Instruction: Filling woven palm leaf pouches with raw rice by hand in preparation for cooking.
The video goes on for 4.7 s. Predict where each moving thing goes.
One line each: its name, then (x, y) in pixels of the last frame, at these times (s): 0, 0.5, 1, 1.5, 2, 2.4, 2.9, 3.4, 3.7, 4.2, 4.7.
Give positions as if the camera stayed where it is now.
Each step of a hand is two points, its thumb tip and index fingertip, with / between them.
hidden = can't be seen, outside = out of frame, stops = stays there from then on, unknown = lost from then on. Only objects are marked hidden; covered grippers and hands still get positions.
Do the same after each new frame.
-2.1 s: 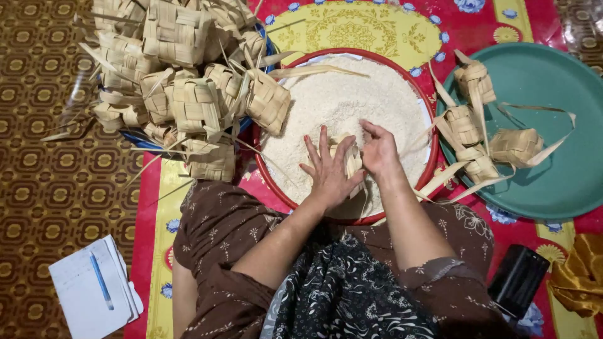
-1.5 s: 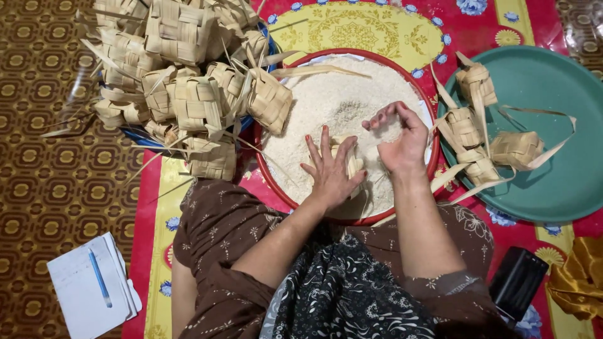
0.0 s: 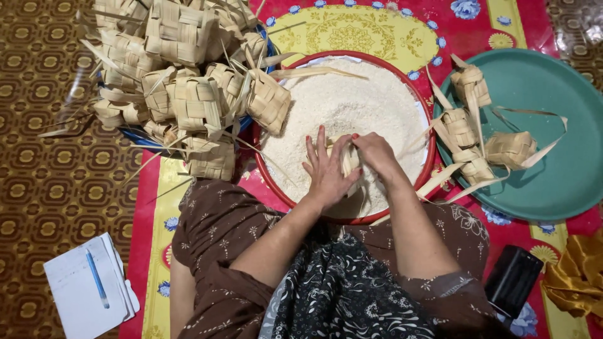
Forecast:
left hand: (361, 171)/(350, 137) (352, 162)/(333, 135) (357, 164)/(344, 134) stops
right hand: (345, 138)/(349, 152) (371, 122)/(370, 123) (383, 114)/(375, 114) (391, 103)/(379, 104) (367, 126)/(362, 123) (394, 106)/(382, 107) (371, 114)/(370, 107) (383, 117)/(377, 113) (396, 104)/(387, 103) (373, 113)/(369, 113) (386, 111)/(376, 111)

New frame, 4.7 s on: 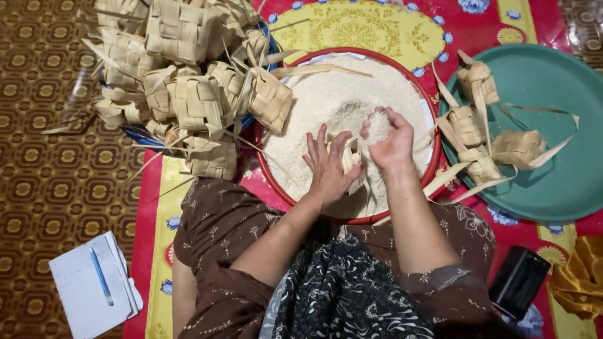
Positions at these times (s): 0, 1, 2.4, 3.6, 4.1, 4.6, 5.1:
right hand: (391, 110)/(381, 110) (376, 125)/(370, 120) (394, 108)/(384, 106) (387, 113)/(378, 108) (399, 102)/(388, 100) (371, 120)/(366, 120) (400, 102)/(388, 101)

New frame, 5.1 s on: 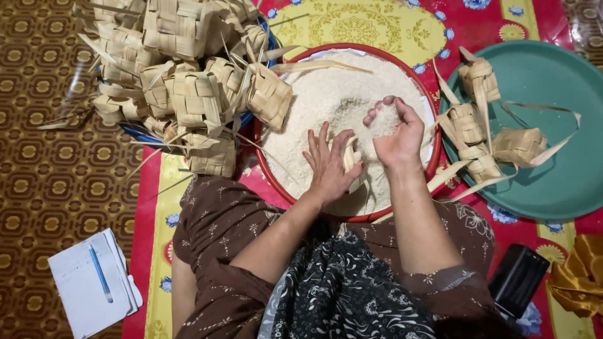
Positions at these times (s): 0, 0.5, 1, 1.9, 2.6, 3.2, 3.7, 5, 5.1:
right hand: (401, 99)/(390, 99) (385, 103)/(380, 100) (386, 109)/(377, 106) (370, 122)/(366, 123) (401, 99)/(391, 102) (366, 122)/(365, 122) (400, 101)/(389, 98) (402, 101)/(393, 104) (403, 100)/(393, 103)

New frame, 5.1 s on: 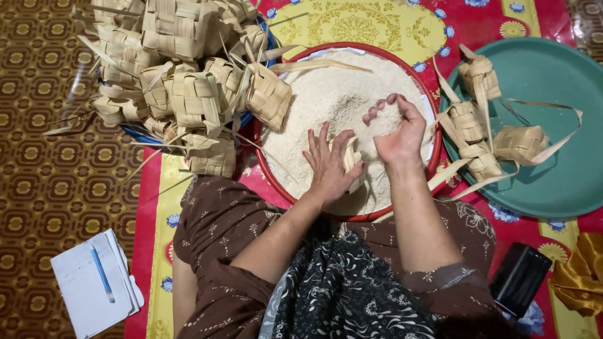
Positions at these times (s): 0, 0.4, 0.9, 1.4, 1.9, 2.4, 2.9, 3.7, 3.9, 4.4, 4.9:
right hand: (402, 97)/(392, 101) (377, 110)/(375, 109) (386, 110)/(378, 107) (404, 95)/(394, 100) (366, 122)/(366, 120) (403, 94)/(390, 96) (405, 91)/(390, 92) (400, 96)/(385, 94) (405, 92)/(391, 94) (373, 116)/(368, 118) (392, 103)/(383, 102)

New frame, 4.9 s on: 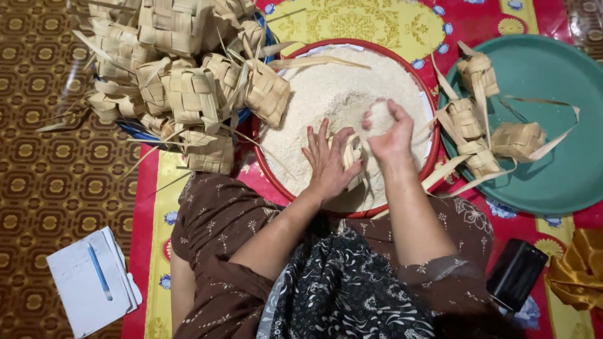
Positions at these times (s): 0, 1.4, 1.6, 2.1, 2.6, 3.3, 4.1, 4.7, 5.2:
woven palm leaf pouch: (350, 156) (338, 139) (342, 139) (339, 135) (344, 141) (359, 136) (349, 140) (333, 127) (336, 140)
left hand: (362, 163)/(353, 131) (355, 158)/(328, 121) (358, 167)/(335, 120) (337, 144)/(317, 114) (345, 150)/(319, 111) (378, 171)/(364, 103) (371, 170)/(351, 115) (355, 162)/(304, 116) (341, 168)/(318, 105)
right hand: (392, 102)/(383, 101) (331, 162)/(342, 137) (331, 155)/(345, 144) (352, 124)/(373, 105) (356, 124)/(361, 101) (370, 119)/(355, 118) (366, 116)/(351, 117) (329, 125)/(339, 98) (346, 118)/(341, 113)

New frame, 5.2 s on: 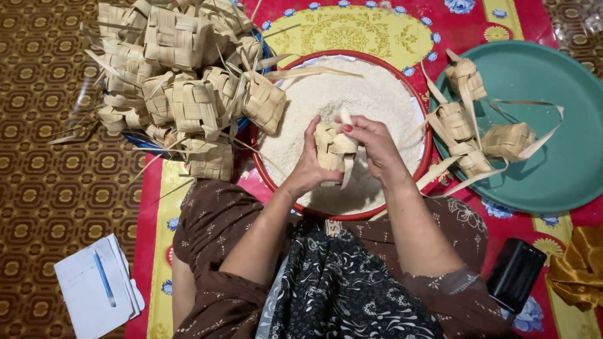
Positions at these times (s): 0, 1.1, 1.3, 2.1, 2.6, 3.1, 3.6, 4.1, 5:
woven palm leaf pouch: (334, 148) (344, 157) (349, 152) (465, 123) (504, 117) (502, 117) (487, 110) stops
darker woven palm leaf pouch: (508, 140) (508, 140) (508, 140) (524, 136) (516, 152) (521, 149) (511, 150) stops
woven palm leaf pouch: (194, 106) (194, 106) (194, 106) (194, 106) (194, 106) (194, 106) (194, 106) (193, 98) (322, 130)
left hand: (341, 176)/(317, 115) (355, 183)/(334, 128) (364, 177)/(339, 123) (463, 86)/(448, 94) (501, 95)/(490, 100) (479, 111)/(480, 98) (341, 135)/(342, 114) (222, 108)/(168, 80) (296, 120)/(303, 109)
right hand: (344, 127)/(339, 122) (354, 127)/(353, 118) (361, 131)/(350, 117) (500, 126)/(541, 117) (506, 156)/(526, 149) (495, 144)/(524, 143) (487, 115)/(515, 103) (328, 150)/(333, 126) (323, 157)/(334, 104)

